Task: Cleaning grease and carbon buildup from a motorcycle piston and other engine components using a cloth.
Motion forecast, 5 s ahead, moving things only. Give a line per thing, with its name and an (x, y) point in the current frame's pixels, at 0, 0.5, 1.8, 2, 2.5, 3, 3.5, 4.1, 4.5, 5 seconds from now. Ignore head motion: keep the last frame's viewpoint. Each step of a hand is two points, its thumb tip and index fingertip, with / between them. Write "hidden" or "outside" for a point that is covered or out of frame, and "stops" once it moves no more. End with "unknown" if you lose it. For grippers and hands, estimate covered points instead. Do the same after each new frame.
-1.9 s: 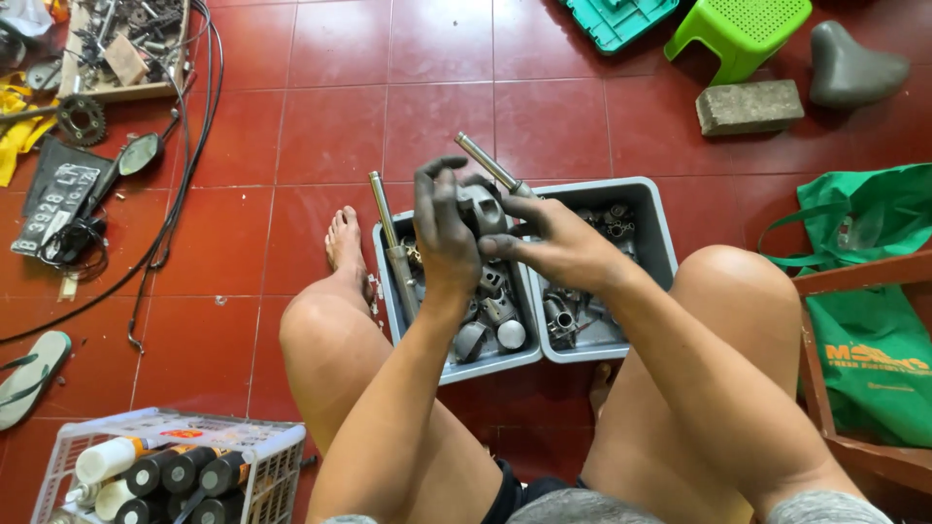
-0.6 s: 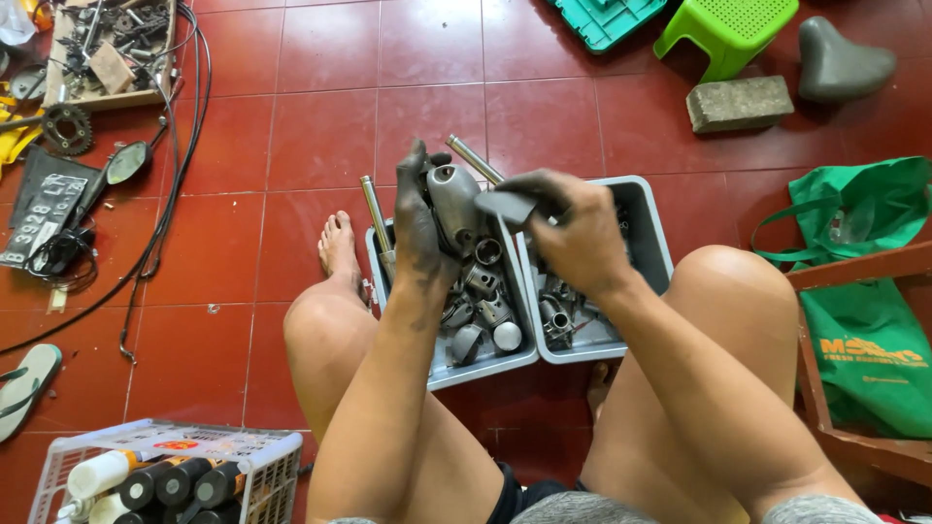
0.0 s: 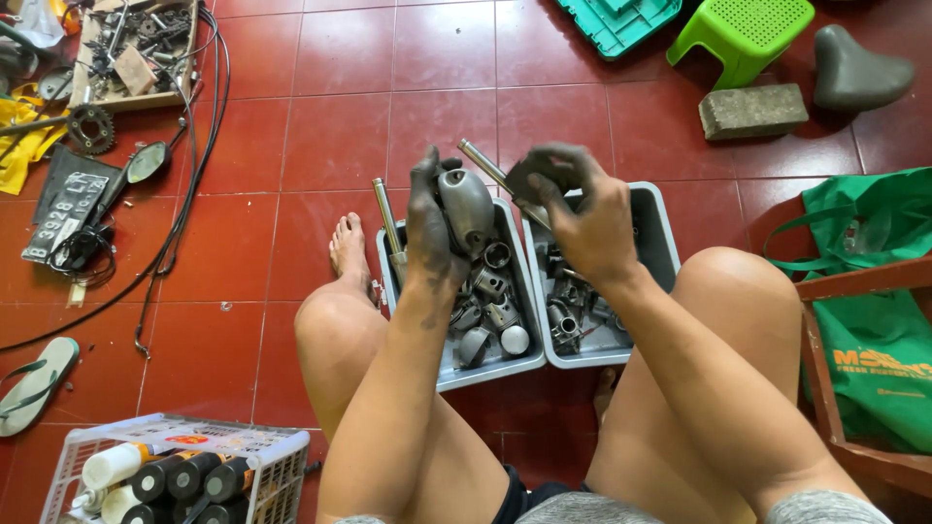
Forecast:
grey metal engine part with spring and round plate: (466, 208) (464, 207) (480, 218) (436, 201) (438, 217) (469, 216) (476, 207) (462, 202) stops
dark folded abrasive cloth: (536, 179) (488, 214) hidden hidden (460, 217) (492, 214) (521, 210) (497, 224) (537, 179) (491, 216)
left hand: (426, 148)/(457, 163) (431, 161)/(450, 174) (463, 167)/(486, 179) (431, 145)/(457, 158) (423, 155)/(450, 169) (427, 174)/(456, 187) (421, 137)/(474, 148) (418, 168)/(452, 177) (419, 181)/(448, 185) (428, 167)/(455, 181)
right hand: (532, 178)/(537, 145) (464, 262)/(478, 183) (465, 275)/(466, 196) (465, 296)/(465, 221) (439, 289)/(442, 217) (477, 219)/(467, 175) (482, 241)/(494, 173) (475, 239)/(487, 218) (552, 162)/(558, 153) (485, 252)/(477, 191)

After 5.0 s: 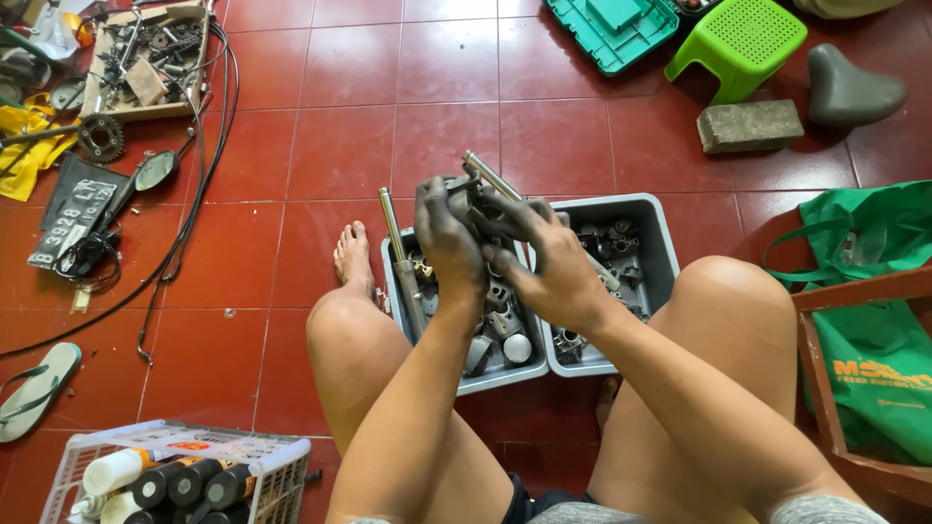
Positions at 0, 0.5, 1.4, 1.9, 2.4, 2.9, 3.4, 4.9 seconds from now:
grey metal engine part with spring and round plate: (469, 211) (473, 209) (473, 208) (476, 216) (478, 212) (463, 201) (492, 211) (491, 199)
dark folded abrasive cloth: (497, 223) (513, 220) (501, 198) (518, 229) (516, 213) (528, 220) (548, 194) (527, 215)
left hand: (436, 174)/(462, 188) (442, 173)/(464, 180) (433, 168)/(460, 180) (453, 170)/(469, 189) (449, 178)/(464, 197) (415, 156)/(451, 167) (473, 173)/(480, 179) (512, 180)/(489, 175)
right hand: (490, 258)/(483, 198) (485, 231)/(503, 177) (498, 225)/(492, 209) (497, 242)/(494, 207) (493, 209)/(504, 206) (506, 224)/(505, 210) (539, 181)/(547, 154) (513, 230)/(508, 216)

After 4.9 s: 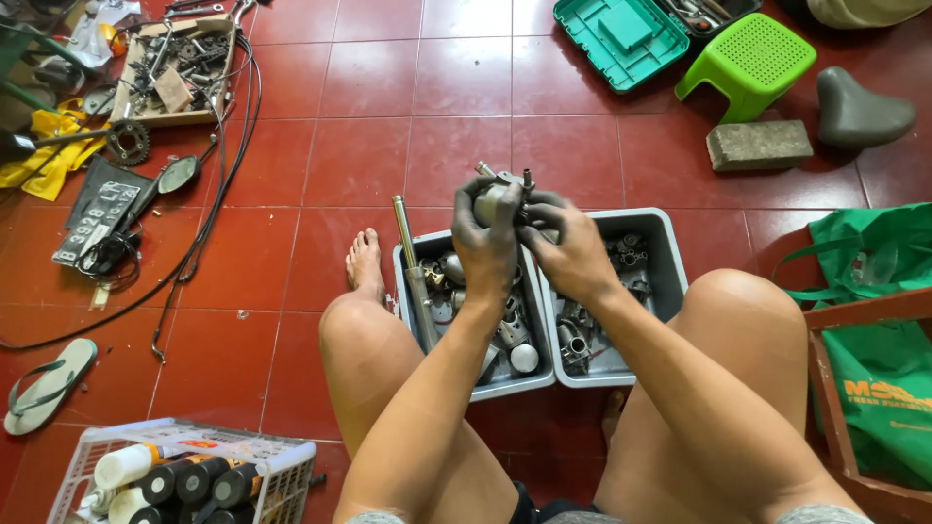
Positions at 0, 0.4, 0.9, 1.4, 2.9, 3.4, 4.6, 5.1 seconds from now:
grey metal engine part with spring and round plate: (501, 202) (498, 202) (504, 202) (499, 199) (497, 198) (482, 204) (505, 216) (500, 216)
dark folded abrasive cloth: (536, 218) (534, 220) (537, 224) (532, 220) (534, 217) (548, 219) (536, 231) (528, 236)
left hand: (521, 183)/(499, 179) (517, 186)/(494, 183) (513, 184)/(500, 184) (513, 181)/(496, 178) (504, 180)/(489, 183) (448, 168)/(477, 165) (472, 174)/(504, 204) (476, 183)/(483, 172)
right hand: (521, 233)/(517, 219) (513, 235)/(502, 221) (523, 234)/(531, 241) (524, 226)/(523, 217) (524, 225)/(530, 218) (535, 214)/(535, 223) (523, 219)/(518, 213) (527, 233)/(505, 233)

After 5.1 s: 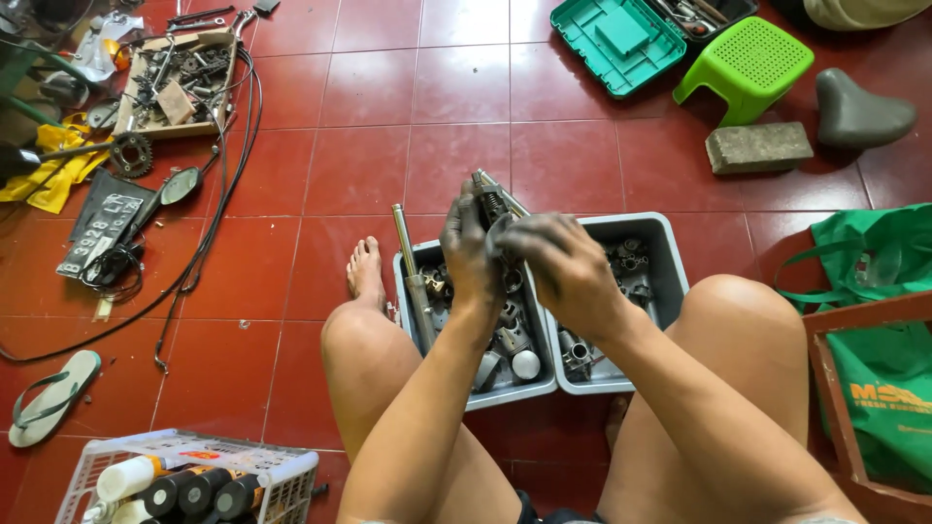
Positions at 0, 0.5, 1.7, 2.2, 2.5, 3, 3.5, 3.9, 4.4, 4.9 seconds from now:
grey metal engine part with spring and round plate: (495, 221) (493, 222) (488, 223) (490, 226) (484, 224) (492, 226) (489, 226) (495, 230) (543, 261) (585, 303)
dark folded abrasive cloth: (521, 242) (523, 243) (525, 249) (528, 248) (524, 254) (526, 238) (522, 236) (566, 209) (660, 186) (678, 196)
left hand: (471, 189)/(478, 177) (463, 187)/(491, 205) (458, 188)/(488, 205) (464, 188)/(492, 208) (458, 189)/(484, 211) (459, 186)/(483, 212) (456, 184)/(479, 208) (469, 191)/(492, 202) (486, 195)/(554, 202) (588, 239)/(621, 240)
right hand: (520, 238)/(498, 239) (521, 235)/(496, 238) (517, 236)/(498, 233) (517, 232)/(502, 228) (514, 242)/(493, 238) (531, 232)/(510, 229) (519, 231)/(503, 227) (572, 210)/(569, 199) (670, 193)/(676, 170) (700, 245)/(669, 211)

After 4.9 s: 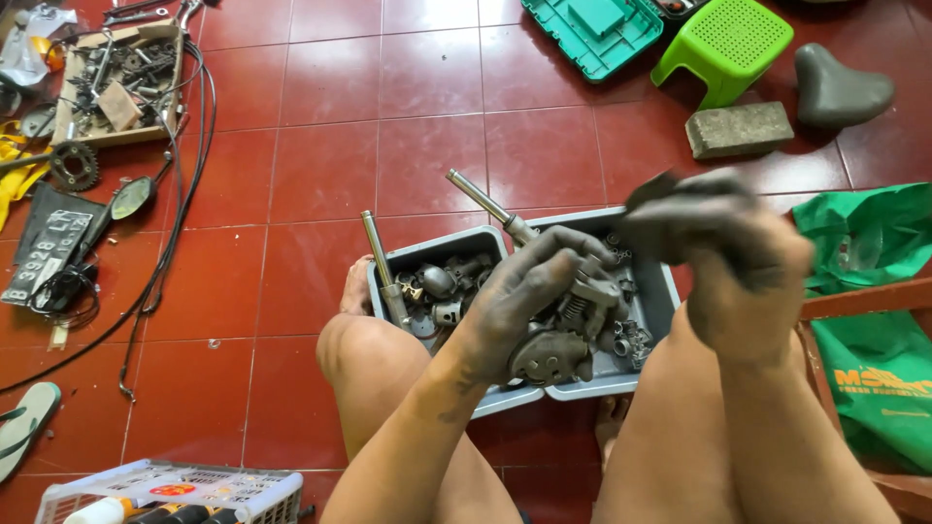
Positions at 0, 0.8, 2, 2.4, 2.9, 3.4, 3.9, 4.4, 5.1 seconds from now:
grey metal engine part with spring and round plate: (565, 329) (484, 267) (460, 273) (469, 268) (472, 269) (471, 262) (469, 282) (473, 281) (482, 282)
dark folded abrasive cloth: (663, 204) (600, 221) hidden (635, 262) (641, 343) (626, 339) (674, 301) (663, 281) (616, 298)
offset ring wrench: hidden hidden (588, 304) (591, 211) (574, 272) (560, 262) (654, 267) (624, 265) (564, 262)
left hand: (565, 259)/(602, 256) (464, 246)/(493, 251) (467, 254)/(454, 238) (479, 243)/(471, 215) (474, 271)/(474, 240) (480, 268)/(475, 239) (458, 255)/(460, 251) (474, 251)/(473, 247) (486, 273)/(489, 253)
right hand: (687, 256)/(654, 222) (602, 230)/(609, 214) (594, 346)/(609, 353) (606, 268)/(591, 200) (610, 334)/(590, 272) (596, 337)/(577, 274) (641, 280)/(621, 277) (605, 270)/(594, 279) (553, 287)/(546, 254)

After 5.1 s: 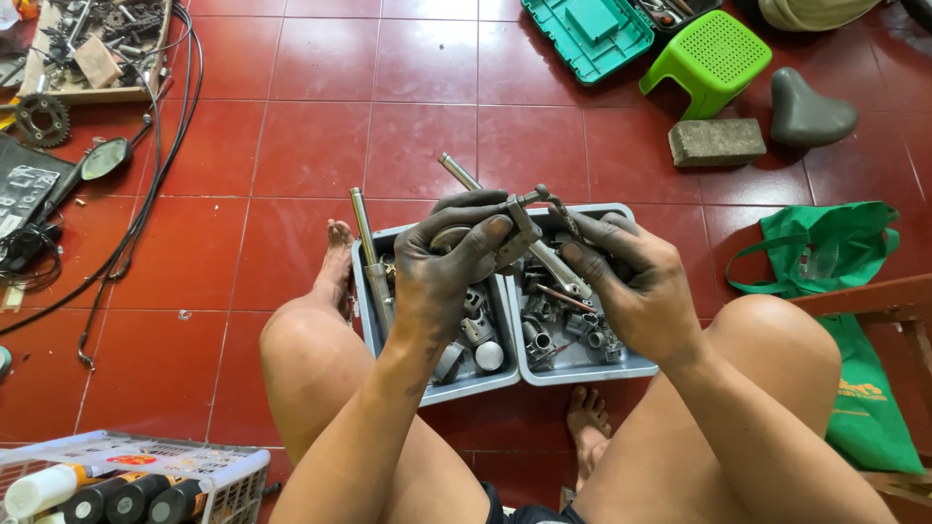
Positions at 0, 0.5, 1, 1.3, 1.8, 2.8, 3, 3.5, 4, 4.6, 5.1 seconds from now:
grey metal engine part with spring and round plate: (492, 236) (483, 232) (482, 232) (489, 226) (518, 276) (454, 217) (464, 237) (465, 226) (494, 239) (497, 242) (498, 246)
dark folded abrasive cloth: (617, 262) (595, 281) (594, 276) (590, 266) (627, 213) (604, 365) (579, 262) (595, 270) (596, 250) (582, 254) (572, 252)
offset ring wrench: (569, 226) (560, 220) (553, 224) (559, 229) (588, 239) (528, 277) (533, 254) (523, 212) (535, 292) hidden hidden
left hand: (498, 225)/(501, 209) (509, 226)/(496, 209) (512, 226)/(495, 207) (496, 212)/(493, 203) (526, 223)/(513, 272) (437, 181)/(441, 219) (486, 212)/(472, 236) (467, 198)/(460, 231) (500, 218)/(484, 240) (494, 218)/(480, 245) (503, 222)/(484, 248)
right hand: (557, 250)/(552, 217) (572, 244)/(559, 196) (554, 267)/(552, 224) (548, 257)/(541, 243) (594, 196)/(595, 188) (567, 391)/(514, 340) (549, 269)/(532, 254) (573, 292)/(553, 285) (553, 273)/(535, 245) (539, 267)/(537, 245) (539, 263)/(536, 246)

